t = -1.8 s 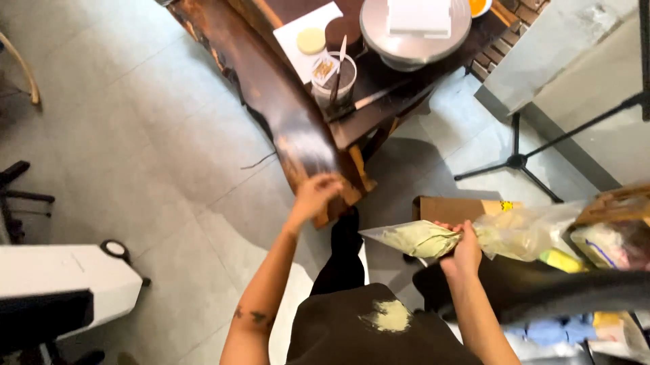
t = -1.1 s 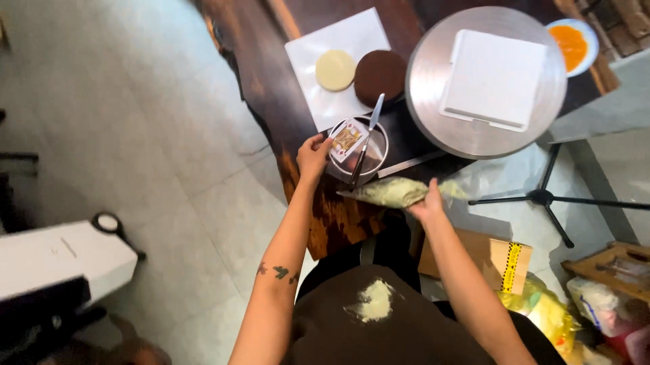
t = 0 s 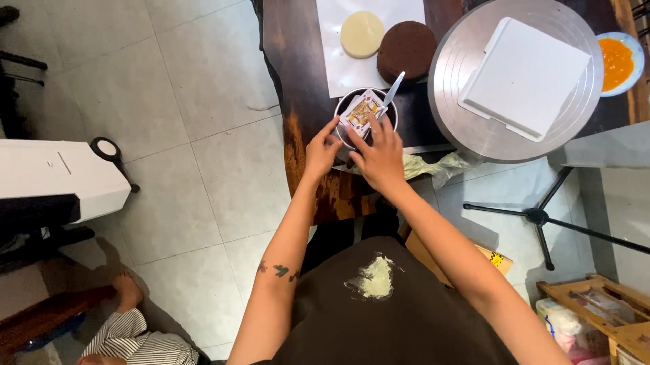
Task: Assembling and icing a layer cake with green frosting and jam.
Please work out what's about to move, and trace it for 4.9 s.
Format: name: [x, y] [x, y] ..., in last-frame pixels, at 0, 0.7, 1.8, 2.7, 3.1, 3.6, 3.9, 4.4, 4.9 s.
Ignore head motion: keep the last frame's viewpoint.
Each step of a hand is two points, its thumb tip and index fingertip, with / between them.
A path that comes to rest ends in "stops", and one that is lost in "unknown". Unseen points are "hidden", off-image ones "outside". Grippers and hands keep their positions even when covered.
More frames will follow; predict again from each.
clear plastic scraper: hidden hidden [338, 314] [339, 298] [343, 289] [437, 174] [417, 137] [424, 128] [424, 157]
playing card: [363, 113] [362, 124] [373, 125] stops
offset spatula with dark handle: [386, 101] [386, 101] [386, 101] [386, 101] [386, 101] [386, 101] [391, 121] [392, 111] [386, 102]
left hand: [340, 144]/[336, 116] [279, 180]/[272, 163] [366, 238]/[357, 233] [367, 240]/[357, 236] [368, 242]/[359, 238] [364, 225]/[363, 222] [371, 164]/[352, 159] [372, 152]/[354, 149] [366, 146]/[350, 142]
right hand: [353, 155]/[352, 128] [351, 151]/[359, 120] [387, 316]/[374, 309] [381, 301]/[373, 294] [379, 300]/[373, 292] [441, 195]/[442, 190] [431, 147]/[434, 146] [428, 142]/[431, 142] [438, 177]/[440, 176]

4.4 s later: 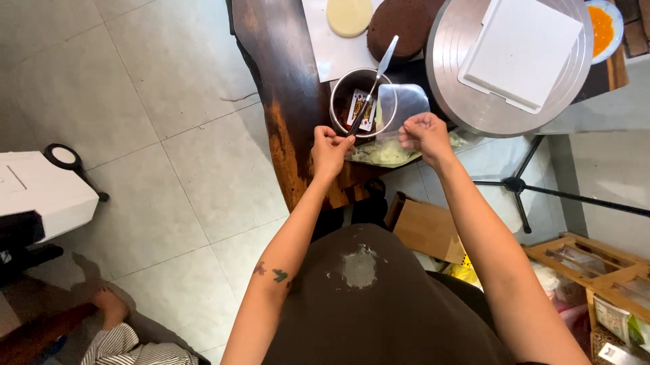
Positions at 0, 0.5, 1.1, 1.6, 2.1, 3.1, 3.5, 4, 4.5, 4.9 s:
clear plastic scraper: [403, 107] [405, 137] [352, 98] [347, 92] [335, 78] [315, 52] [304, 62] stops
stack of chocolate cake layers: [398, 28] [398, 28] [398, 28] [398, 28] [388, 41] [385, 58] [386, 56] [396, 10] outside outside
left hand: [352, 136]/[333, 135] [345, 130]/[329, 128] [336, 137]/[325, 127] [333, 141]/[322, 129] [307, 114]/[297, 109] [285, 68]/[294, 72] [281, 79]/[289, 83] [278, 94]/[286, 97] [270, 146]/[277, 147] [275, 149]/[281, 148]
right hand: [407, 121]/[409, 121] [420, 156]/[421, 155] [365, 88]/[368, 80] [366, 83]/[382, 75] [395, 7]/outside [385, 37]/[376, 18] [386, 39]/[382, 17] outside outside outside

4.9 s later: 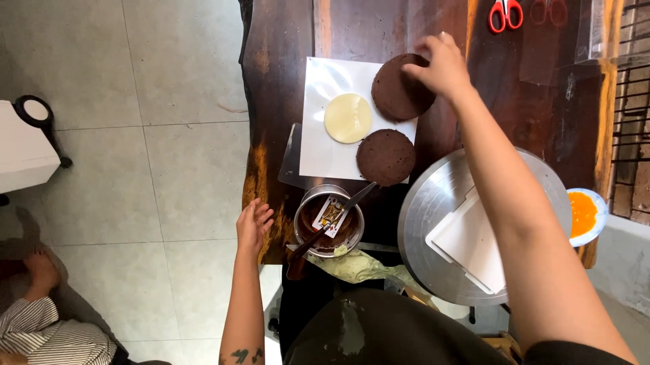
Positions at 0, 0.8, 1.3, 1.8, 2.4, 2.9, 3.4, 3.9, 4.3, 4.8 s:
piping bag of green frosting: [355, 267] [355, 267] [355, 267] [355, 267] [355, 267] [355, 267] [355, 267] [355, 267] [355, 267] [338, 245]
single chocolate cake layer: [386, 157] [380, 153] [390, 148] [512, 226] [505, 236] [498, 232] [508, 243] [500, 238] [498, 244] [496, 219]
white square cake board: [479, 238] [479, 238] [479, 238] [479, 238] [491, 236] [491, 234] [493, 229] [485, 225] [486, 229] [486, 211]
round metal cake turntable: [484, 226] [484, 226] [484, 226] [484, 226] [481, 223] [483, 223] [484, 219] [481, 217] [483, 204] [483, 204]
left hand: [251, 203]/[259, 199] [241, 213]/[248, 207] [228, 204]/[235, 197] [382, 233]/[385, 216] [435, 269]/[444, 241] [435, 255]/[444, 233] [453, 260]/[458, 209] [456, 250]/[456, 207] [446, 256]/[448, 222] [369, 245]/[376, 234]
right hand: [401, 72]/[414, 40] [387, 150]/[404, 120] [392, 143]/[408, 125] [533, 213]/[531, 175] [510, 219]/[502, 196] [505, 217]/[523, 207] [523, 246]/[522, 219] [512, 249]/[516, 223] [511, 249]/[525, 226] [461, 284]/[461, 272]

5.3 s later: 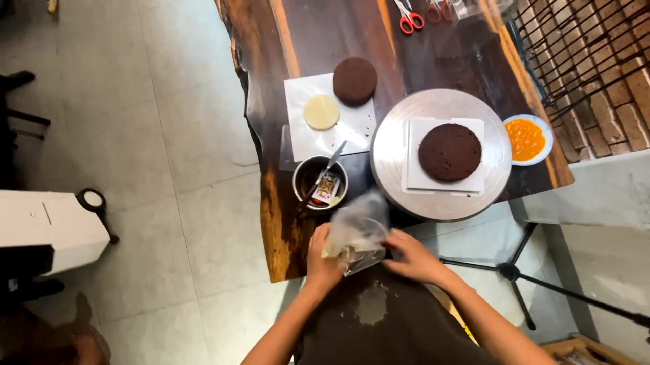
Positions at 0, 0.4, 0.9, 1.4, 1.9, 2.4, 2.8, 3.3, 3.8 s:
piping bag of green frosting: [350, 243] [309, 255] [252, 251] [211, 225] [276, 152] [263, 176] [260, 191] [254, 188] [258, 193]
red-handled scissors: [408, 16] [408, 16] [408, 16] [408, 16] [408, 16] [410, 13] [412, 32] outside [337, 138]
left hand: [348, 251]/[344, 232] [333, 245]/[319, 212] [270, 249]/[278, 227] [208, 248]/[221, 165] [274, 164]/[280, 157] [202, 180]/[234, 191] [198, 197]/[225, 206] [198, 186]/[216, 201] [208, 180]/[222, 201]
right hand: [386, 264]/[380, 244] [305, 256]/[299, 235] [259, 253]/[255, 231] [244, 201]/[237, 175] [296, 139]/[256, 106] [411, 43]/[415, 29] [401, 60]/[420, 41] [375, 24]/[370, 1] [327, 167]/[333, 152]

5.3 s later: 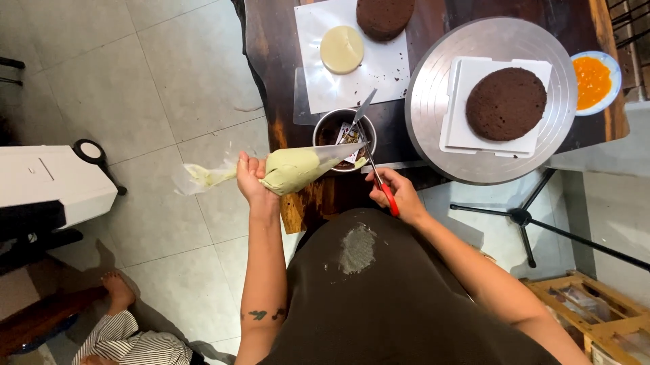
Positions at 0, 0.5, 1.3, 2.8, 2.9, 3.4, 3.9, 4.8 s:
piping bag of green frosting: [289, 169] [290, 170] [290, 170] [385, 239] [418, 241] [537, 214] [594, 186] [585, 151]
single chocolate cake layer: [506, 104] [506, 104] [506, 104] [506, 104] [506, 104] [506, 104] [517, 105] [531, 102]
red-handled scissors: [379, 180] [379, 181] [377, 183] [404, 160] stops
left hand: [238, 154]/[250, 174] [241, 155]/[250, 174] [243, 156]/[251, 173] [387, 228]/[403, 208] [413, 228]/[417, 217] [510, 171]/[542, 116] [512, 158]/[573, 98] [531, 130]/[568, 82]
right hand: [371, 195]/[369, 181] [369, 193]/[369, 182] [365, 192]/[370, 189] [366, 224]/[372, 180] [387, 222]/[393, 181] [583, 211]/[553, 206] outside/[639, 192] outside/[623, 150]

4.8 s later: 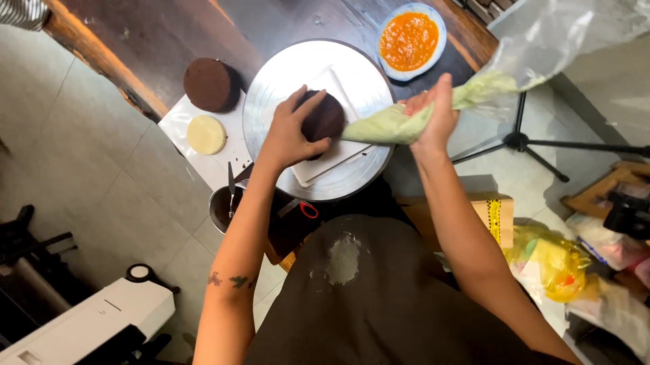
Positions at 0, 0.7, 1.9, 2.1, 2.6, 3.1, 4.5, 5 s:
piping bag of green frosting: [401, 124] [394, 126] [444, 153] [442, 155] [447, 153] [430, 153] [211, 248] [202, 215]
single chocolate cake layer: [318, 118] [320, 117] [316, 124] [314, 124] [314, 125] [315, 126] [278, 132] [278, 132]
white square cake board: [320, 127] [320, 127] [320, 127] [320, 127] [320, 127] [314, 125] [281, 133] [281, 133]
round metal cake turntable: [319, 121] [319, 121] [319, 121] [319, 121] [319, 121] [316, 122] [280, 130] [280, 130]
smartphone on a tripod boom stand: hidden hidden hidden hidden hidden hidden [551, 194] [566, 258]
left hand: [326, 144]/[323, 93] [326, 142]/[324, 93] [345, 144]/[335, 108] [345, 146]/[332, 107] [342, 163]/[319, 125] [350, 180]/[316, 136] [173, 263]/[210, 230] [168, 202]/[192, 182]
right hand: [451, 77]/[434, 105] [450, 81]/[431, 111] [513, 116]/[491, 143] [506, 116]/[486, 146] [500, 111]/[485, 140] [470, 120]/[460, 144] [536, 303]/[529, 275] outside

